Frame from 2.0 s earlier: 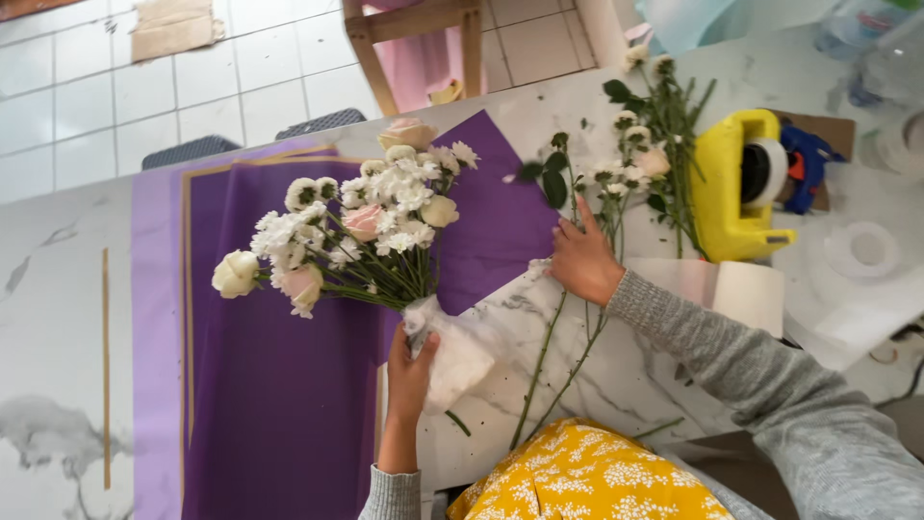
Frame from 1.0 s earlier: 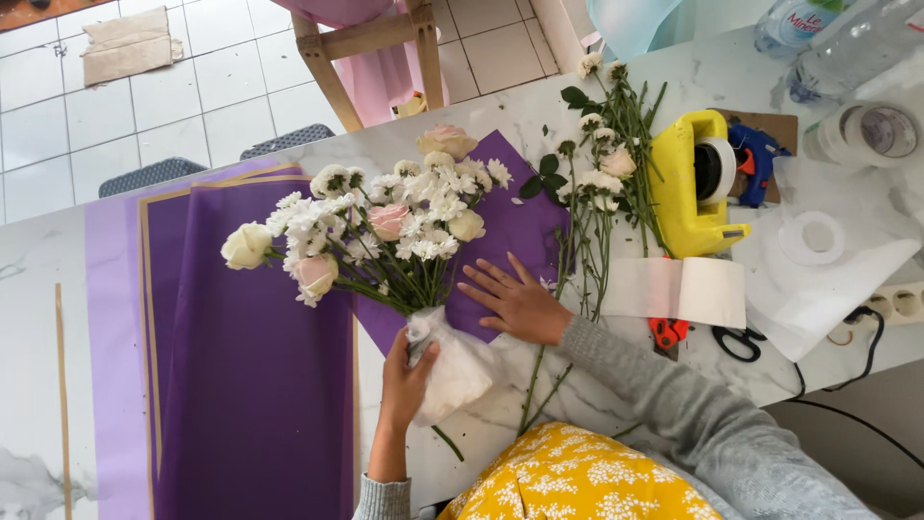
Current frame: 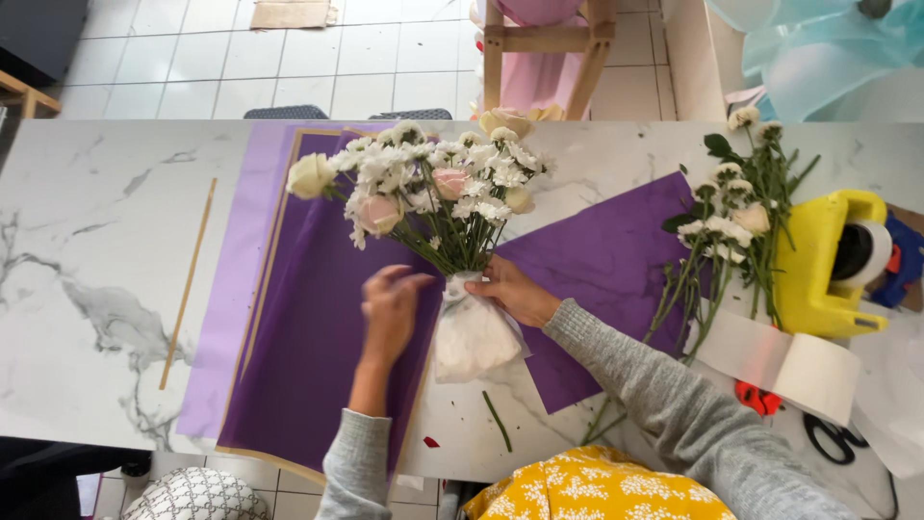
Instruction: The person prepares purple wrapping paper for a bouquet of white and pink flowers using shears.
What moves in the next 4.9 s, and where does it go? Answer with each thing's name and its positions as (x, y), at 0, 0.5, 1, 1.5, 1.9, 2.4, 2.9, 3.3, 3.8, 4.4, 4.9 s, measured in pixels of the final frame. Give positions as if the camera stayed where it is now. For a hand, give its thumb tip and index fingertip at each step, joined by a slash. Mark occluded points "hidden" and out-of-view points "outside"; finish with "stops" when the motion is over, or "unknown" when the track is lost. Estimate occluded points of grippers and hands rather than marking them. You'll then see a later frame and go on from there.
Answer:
bouquet of white and pink flowers: (440, 224) (391, 194) (391, 185) (347, 195) (366, 188) stops
large gold-edged purple wrapping sheet: (329, 318) (408, 365) (449, 368) (461, 360) (488, 363) (451, 265) (497, 311) (645, 331) (556, 253) (491, 238) (462, 252)
left hand: (410, 283)/(427, 277) (352, 306)/(350, 300) (373, 329)/(371, 325) (399, 345)/(391, 340) (431, 349)/(423, 335) (399, 272)/(397, 246) (436, 304)/(397, 279) (505, 318)/(495, 290) (470, 275)/(476, 270) (359, 300)/(305, 270) (565, 352)/(556, 301)
right hand: (462, 285)/(461, 260) (408, 244)/(407, 222) (404, 234)/(406, 214) (358, 241)/(363, 227) (430, 254)/(421, 242) (570, 330)/(555, 326) (575, 328)/(558, 295) (645, 280)/(634, 237) (639, 246)/(633, 218) (643, 325)/(635, 288) (634, 317)/(648, 274)

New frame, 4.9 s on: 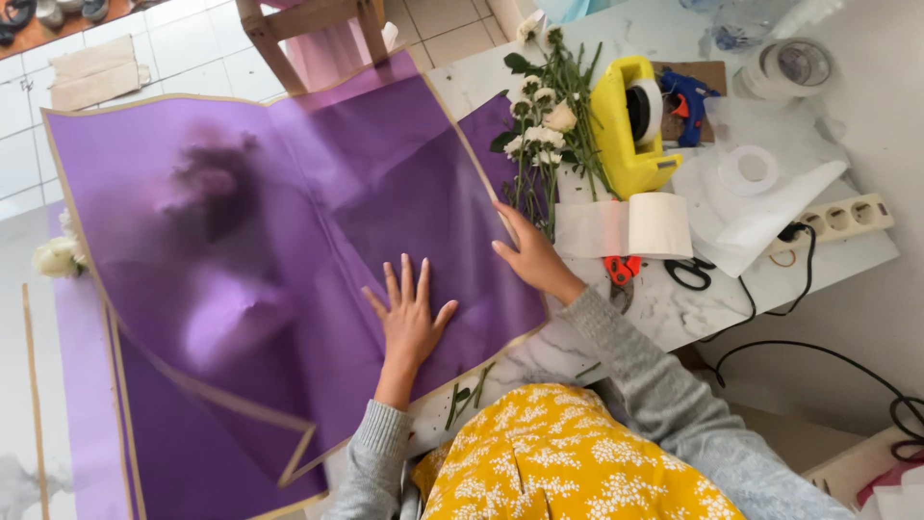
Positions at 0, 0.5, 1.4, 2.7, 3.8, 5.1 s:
large gold-edged purple wrapping sheet: (310, 253) (298, 251) (307, 239) (343, 222) (314, 251) (313, 236)
bunch of loose white chrysanthemum stems: (534, 166) (535, 175) (533, 201) (805, 143) (813, 144) (813, 144)
left hand: (455, 305)/(427, 262) (441, 298)/(414, 258) (520, 307)/(529, 265) (534, 302)/(538, 268) (521, 303)/(526, 272) (485, 275)/(506, 273)
right hand: (496, 245)/(491, 201) (542, 255)/(557, 220) (527, 272)/(545, 240) (820, 224)/(861, 182) (568, 210)/(564, 189) (609, 253)/(600, 246)

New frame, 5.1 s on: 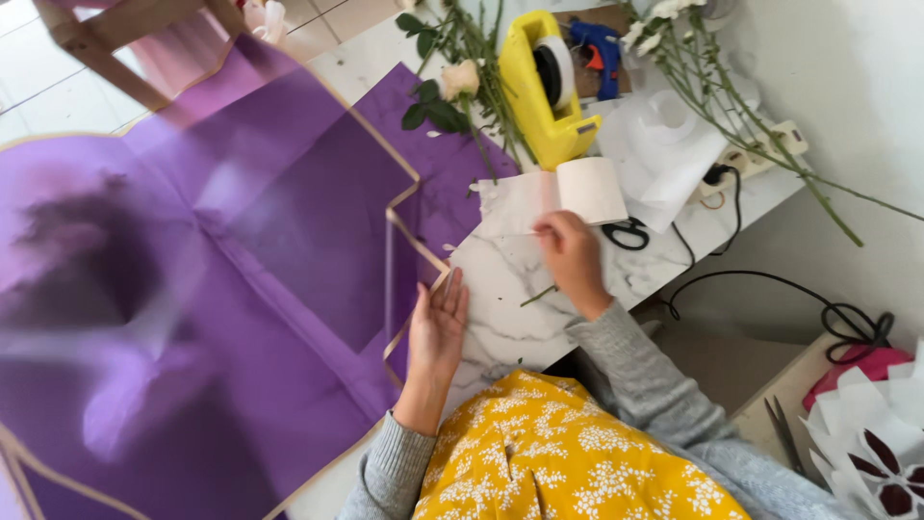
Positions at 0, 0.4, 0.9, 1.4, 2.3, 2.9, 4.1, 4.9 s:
large gold-edged purple wrapping sheet: (209, 282) (224, 267) (225, 263) (224, 260) (226, 252) (218, 283) (222, 285) (232, 288)
white tissue roll: (589, 191) (589, 191) (526, 195) (521, 182) (770, 138) stops
black-handled scissors: (622, 231) (612, 228) (522, 260) (525, 258) (525, 258) (546, 241) (495, 305) (505, 306)
left hand: (421, 280)/(444, 272) (430, 276)/(445, 267) (440, 267)/(458, 257) (434, 272)/(451, 259) (437, 277)/(446, 270) (425, 273)/(426, 282) (439, 254)/(432, 254) (447, 255)/(436, 253)
right hand: (546, 232)/(535, 227) (617, 237)/(618, 220) (523, 267)/(523, 246) (543, 210)/(539, 192) (673, 188)/(682, 170) (551, 264)/(565, 239) (487, 308)/(495, 328) (497, 310)/(505, 330)

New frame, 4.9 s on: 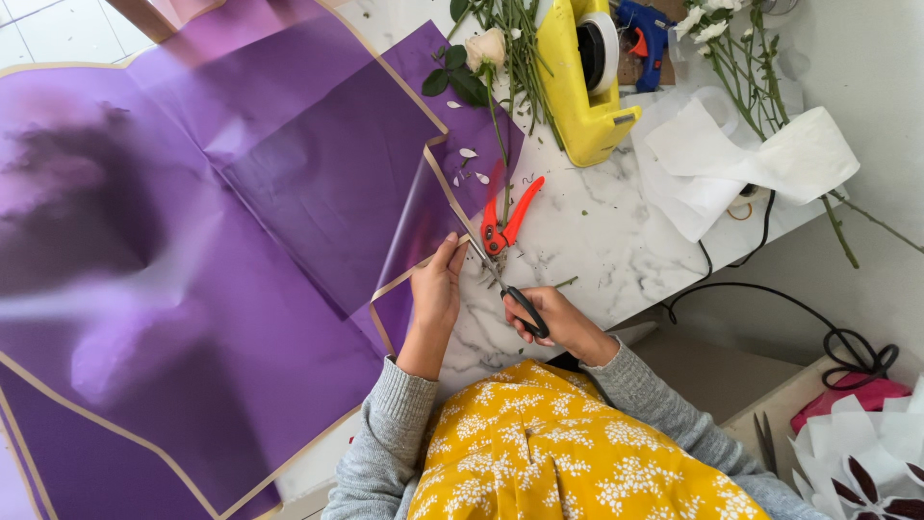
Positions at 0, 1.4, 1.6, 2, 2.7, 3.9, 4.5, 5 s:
large gold-edged purple wrapping sheet: (231, 246) (237, 235) (239, 233) (243, 230) (239, 233) (225, 222) (242, 242) (240, 240)
black-handled scissors: (513, 298) (560, 293) (560, 292) (563, 290) (558, 290) (581, 295) (576, 245) (588, 240)
left hand: (457, 236)/(446, 233) (499, 243)/(487, 232) (501, 243)/(488, 233) (500, 245)/(487, 235) (495, 244)/(483, 234) (466, 249)/(479, 254) (441, 317)/(449, 300) (324, 390)/(312, 373)
right hand: (504, 301)/(509, 322) (550, 300)/(561, 323) (554, 303)/(562, 319) (555, 302)/(564, 318) (546, 296)/(557, 319) (586, 310)/(604, 308) (586, 236)/(583, 228) (395, 298)/(373, 283)

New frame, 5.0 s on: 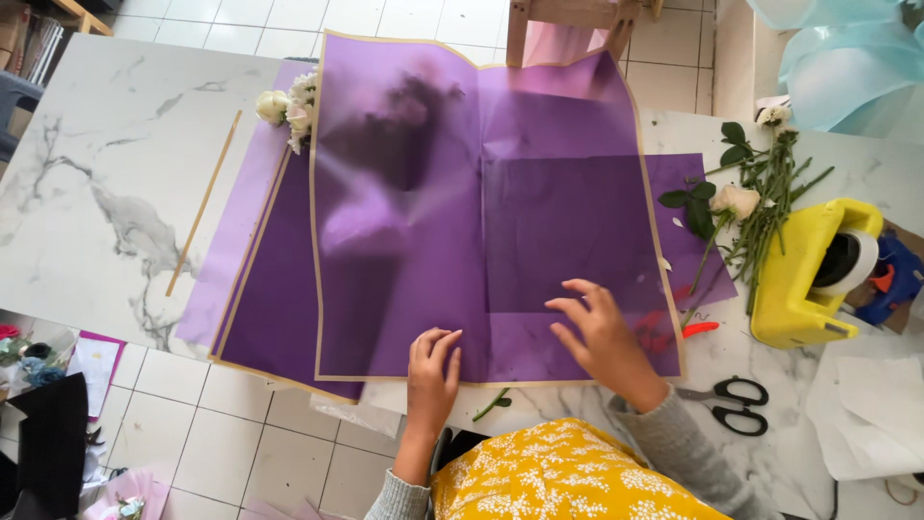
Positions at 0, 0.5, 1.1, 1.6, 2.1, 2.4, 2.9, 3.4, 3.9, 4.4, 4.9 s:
large gold-edged purple wrapping sheet: (484, 217) (478, 225) (450, 243) (449, 230) (438, 231) (449, 232) (456, 232) (456, 232) (462, 228) (453, 229) (450, 234)
black-handled scissors: (722, 402) (722, 402) (722, 402) (722, 402) (722, 402) (722, 402) (702, 396) (705, 406) (724, 429) (718, 413) (719, 395)
left hand: (456, 350)/(457, 333) (502, 340)/(511, 303) (484, 314)/(479, 275) (554, 292)/(559, 251) (566, 297)/(576, 256) (618, 360)/(624, 300) (630, 350)/(656, 325) (634, 344)/(655, 320) (637, 340)/(658, 316) (636, 341)/(653, 316) (639, 351)/(657, 323)
right hand: (556, 326)/(549, 305) (521, 355)/(518, 313) (528, 315)/(539, 271) (554, 310)/(562, 268) (600, 311)/(620, 300) (640, 321)/(641, 318) (708, 415)/(714, 384) (736, 420)/(728, 386) (760, 453)/(754, 430) (725, 411)/(717, 450) (718, 387)/(719, 431)

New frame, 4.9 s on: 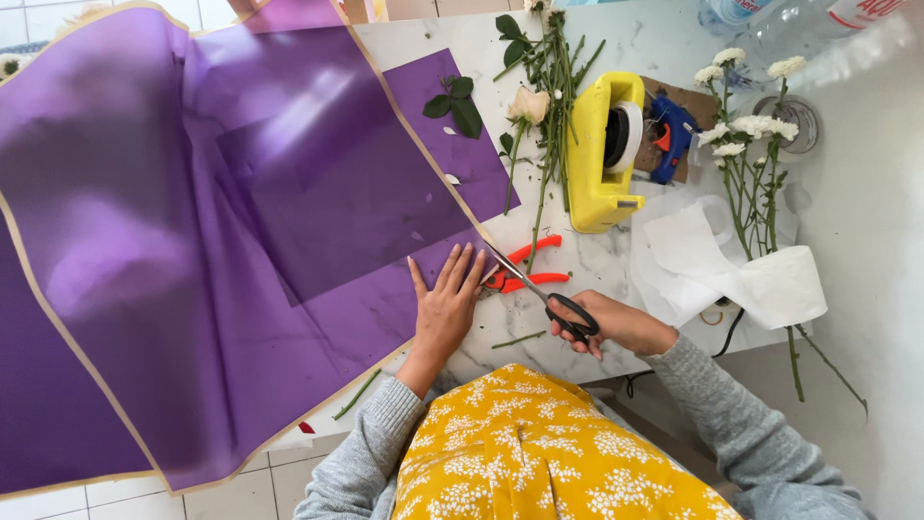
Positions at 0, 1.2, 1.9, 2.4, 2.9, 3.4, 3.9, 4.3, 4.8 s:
large gold-edged purple wrapping sheet: (224, 238) (242, 233) (253, 238) (260, 237) stops
black-handled scissors: (552, 302) (618, 307) (566, 337) (581, 341) (581, 344) (581, 340) (551, 322) stops
orange-handled pruning shears: (517, 274) (575, 277) (596, 276) stops
left hand: (479, 285)/(485, 252) (451, 258)/(417, 218) (494, 295)/(498, 261) (507, 324)/(503, 265) (498, 302)/(512, 274) (492, 296)/(503, 266) (494, 297)/(506, 268) stops
right hand: (543, 299)/(558, 335) (601, 310)/(618, 333) (562, 337)/(572, 371) (578, 336)/(591, 376) (574, 341)/(589, 377) (577, 341)/(591, 376) (543, 320)/(551, 351) stops

